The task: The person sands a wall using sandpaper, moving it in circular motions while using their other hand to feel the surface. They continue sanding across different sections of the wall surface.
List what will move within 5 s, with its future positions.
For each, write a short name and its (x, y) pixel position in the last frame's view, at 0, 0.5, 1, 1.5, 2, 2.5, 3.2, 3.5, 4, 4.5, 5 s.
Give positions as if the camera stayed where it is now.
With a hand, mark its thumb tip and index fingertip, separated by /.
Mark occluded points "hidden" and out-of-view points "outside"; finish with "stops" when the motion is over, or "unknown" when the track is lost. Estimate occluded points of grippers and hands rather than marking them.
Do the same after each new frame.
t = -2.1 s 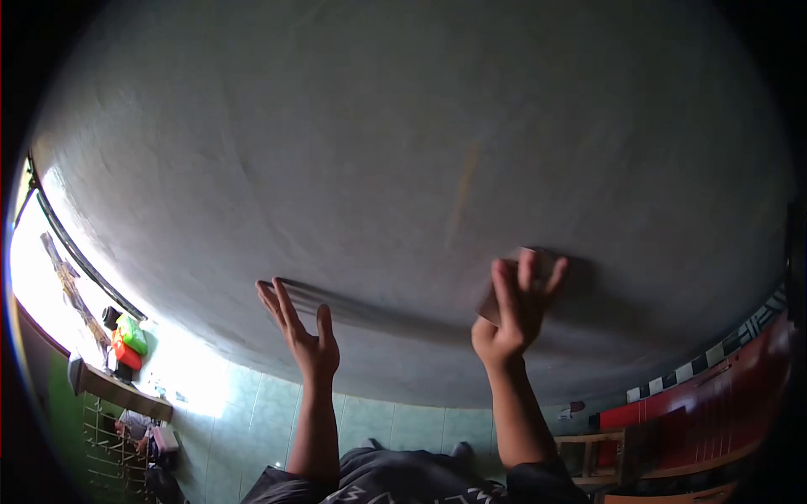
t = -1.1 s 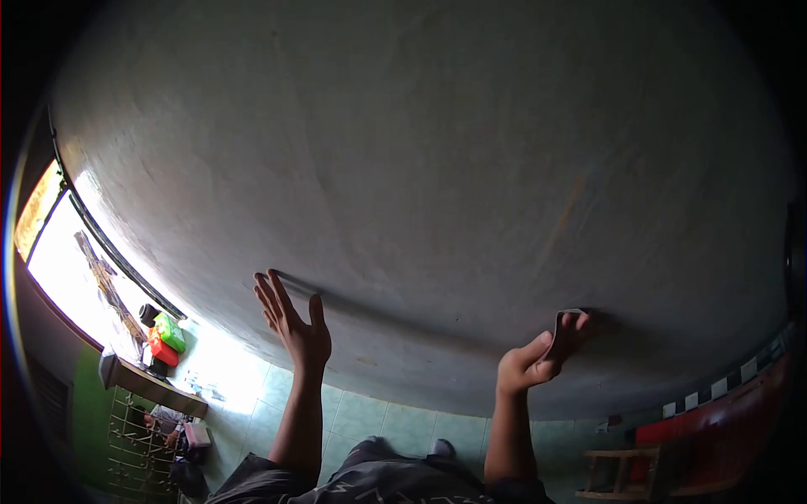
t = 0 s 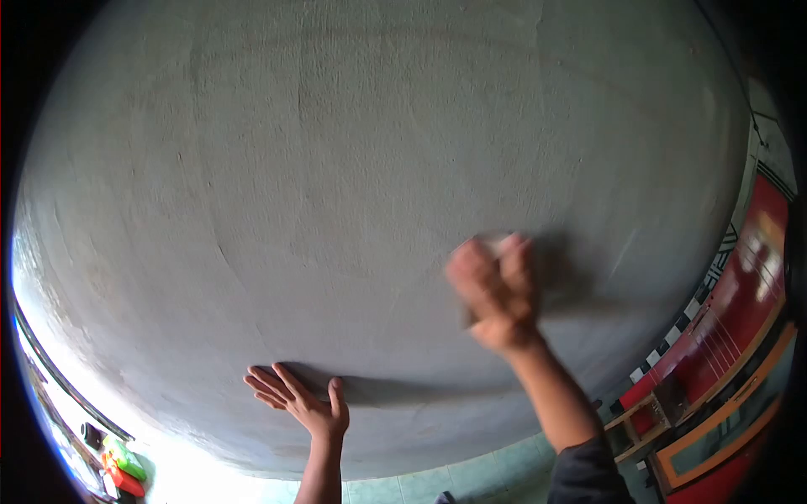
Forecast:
folded piece of sandpaper: (489, 271) (522, 194) (429, 299) (679, 184) (762, 133) (741, 141) (745, 137) (735, 155) (740, 158) (734, 172) (728, 187)
left hand: (336, 377)/(271, 364) (332, 394)/(280, 367) (325, 400)/(274, 371) (419, 411)/(357, 389) (685, 343)/(694, 309) (634, 362)/(614, 337) (596, 386)/(608, 352) (646, 325)/(667, 281) (699, 255)/(713, 214) (717, 185)/(731, 152) (703, 221)/(723, 182)
right hand: (477, 287)/(464, 258) (520, 228)/(513, 181) (444, 291)/(414, 284) (678, 192)/(677, 180) (758, 137)/(761, 123) (738, 154)/(738, 144) (740, 145)/(750, 123) (734, 162)/(737, 148) (739, 168)/(740, 155) (734, 174)/(739, 160) (727, 184)/(732, 175)

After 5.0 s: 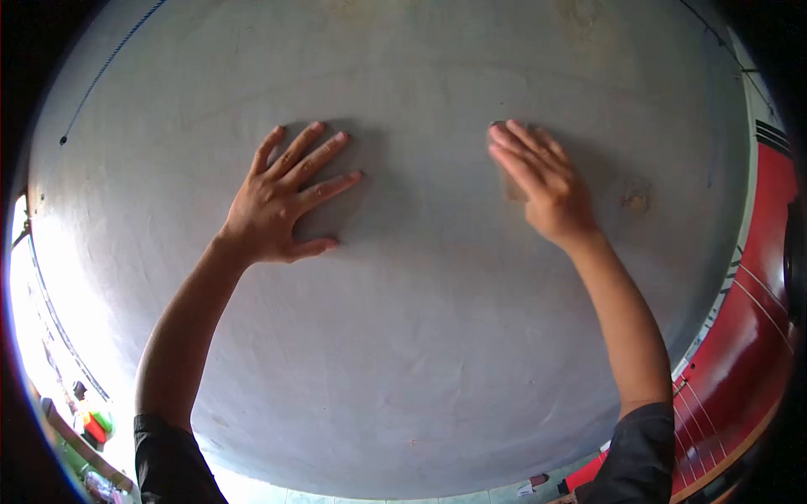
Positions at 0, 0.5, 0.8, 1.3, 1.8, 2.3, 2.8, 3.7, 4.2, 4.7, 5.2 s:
folded piece of sandpaper: (511, 170) (562, 143) (531, 179) (507, 171) (483, 188) (524, 279) (469, 360) (472, 328) (475, 326) (491, 301) (466, 321)
left hand: (330, 246)/(361, 175) (307, 216)/(341, 149) (306, 221)/(340, 156) (306, 245)/(332, 183) (294, 253)/(323, 198) (346, 280)/(355, 227) (358, 373)/(335, 339) (357, 386)/(336, 349) (359, 400)/(336, 359) (369, 396)/(339, 359) (372, 390)/(335, 357)
right hand: (527, 164)/(495, 142) (572, 152)/(559, 120) (548, 180)/(528, 153) (522, 174)/(494, 147) (500, 193)/(475, 166) (527, 284)/(519, 258) (469, 361)/(464, 343) (473, 324)/(454, 312) (466, 322)/(456, 315) (484, 296)/(477, 284) (465, 312)/(455, 307)

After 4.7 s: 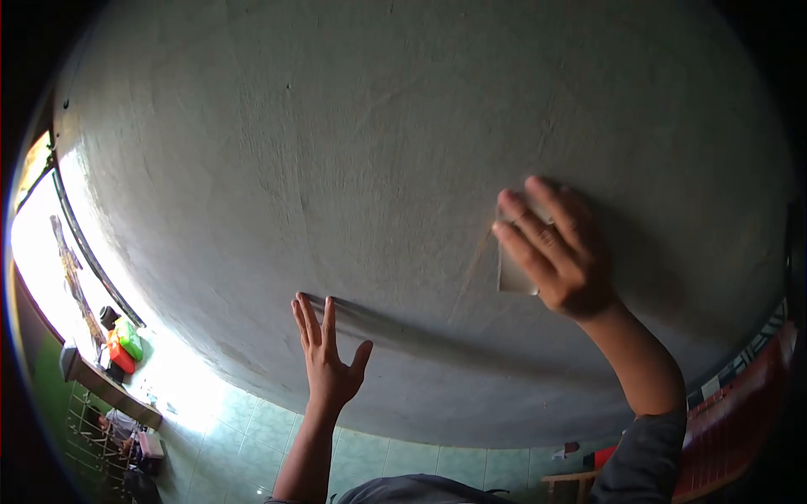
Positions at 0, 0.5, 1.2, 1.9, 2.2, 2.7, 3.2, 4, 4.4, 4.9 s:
folded piece of sandpaper: (518, 257) (482, 277) (472, 268) (474, 237) (478, 244) (472, 286) (467, 304) (455, 275) (468, 279) (457, 284)
left hand: (364, 344)/(332, 297) (369, 337)/(329, 294) (375, 326)/(325, 290) unknown
right hand: (509, 248)/(503, 230) (483, 265)/(472, 256) (467, 259)/(462, 247) (467, 246)/(460, 234) (466, 243)/(464, 228) (465, 274)/(461, 262) (464, 288)/(454, 273) (461, 257)/(445, 233) (472, 262)/(460, 240) (461, 267)/(452, 248)

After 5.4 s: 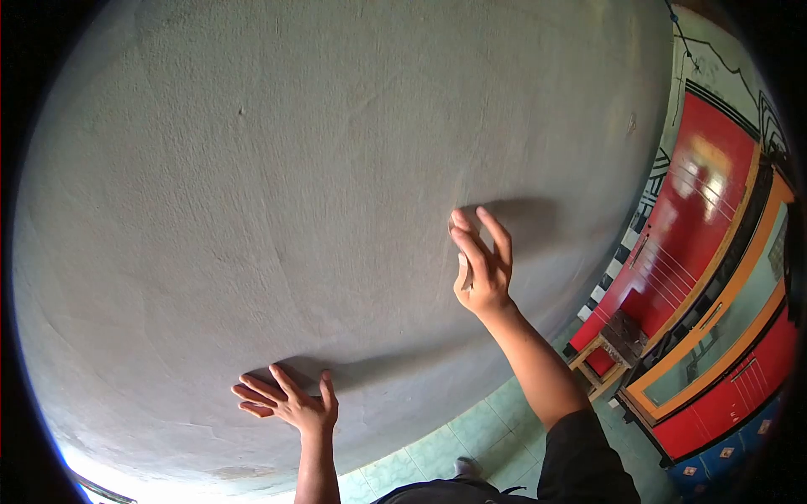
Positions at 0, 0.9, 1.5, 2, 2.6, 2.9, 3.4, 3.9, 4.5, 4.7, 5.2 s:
folded piece of sandpaper: (463, 255) (459, 232) (455, 246) (451, 266) (566, 137) (564, 169) (587, 103) (572, 96) (524, 70) (491, 60) (488, 91)
right hand: (454, 242)/(452, 226) (451, 224)/(450, 199) (445, 244)/(446, 217) (439, 265)/(437, 243) (551, 149)/(560, 119) (558, 161)/(553, 149) (578, 107)/(582, 85) (563, 101)/(569, 78) (519, 79)/(513, 49) (492, 66)/(478, 33) (484, 103)/(476, 75)

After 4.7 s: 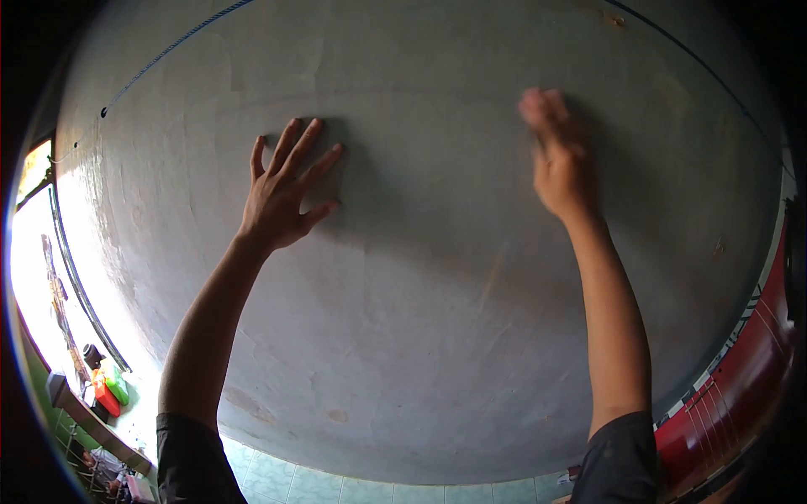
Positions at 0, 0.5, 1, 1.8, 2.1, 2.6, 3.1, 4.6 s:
folded piece of sandpaper: (538, 129) (531, 155) (602, 192) (712, 183) (707, 183) (688, 218) (715, 233) (738, 213)
left hand: (330, 203)/(340, 145) (329, 210)/(324, 155) (338, 218)/(334, 167) (572, 193)/(595, 150) (591, 193)/(604, 148) (577, 197)/(608, 157) (629, 235)/(655, 192) (679, 260)/(706, 207)
right hand: (542, 135)/(526, 103) (529, 166)/(519, 138) (603, 201)/(596, 171) (700, 179)/(703, 169) (704, 188)/(704, 173) (688, 224)/(691, 206) (716, 237)/(713, 222) (738, 214)/(741, 200)

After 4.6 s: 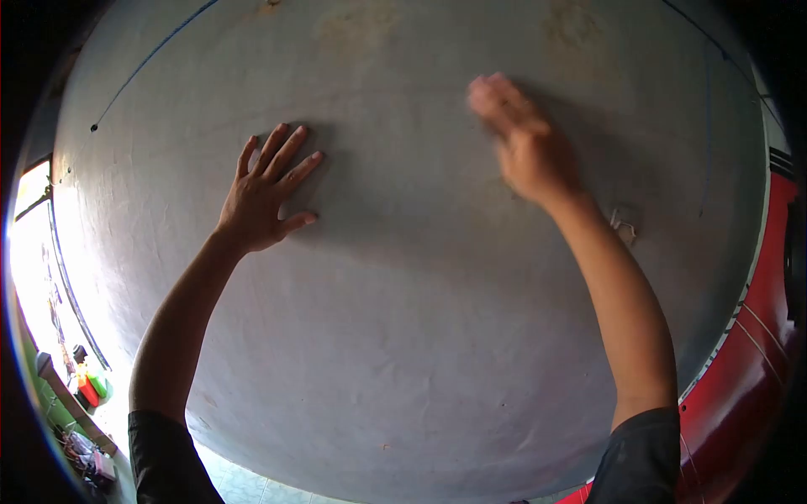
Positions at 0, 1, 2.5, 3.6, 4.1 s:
folded piece of sandpaper: (492, 121) (433, 157) (704, 178) (730, 241) (734, 237)
left hand: (310, 219)/(320, 151) (290, 237)/(277, 179) (598, 255)/(629, 188) (600, 328)/(602, 277) (606, 337)/(606, 297)
right hand: (503, 122)/(478, 95) (450, 168)/(413, 134) (702, 183)/(706, 158) (717, 247)/(724, 229) (732, 241)/(734, 226)

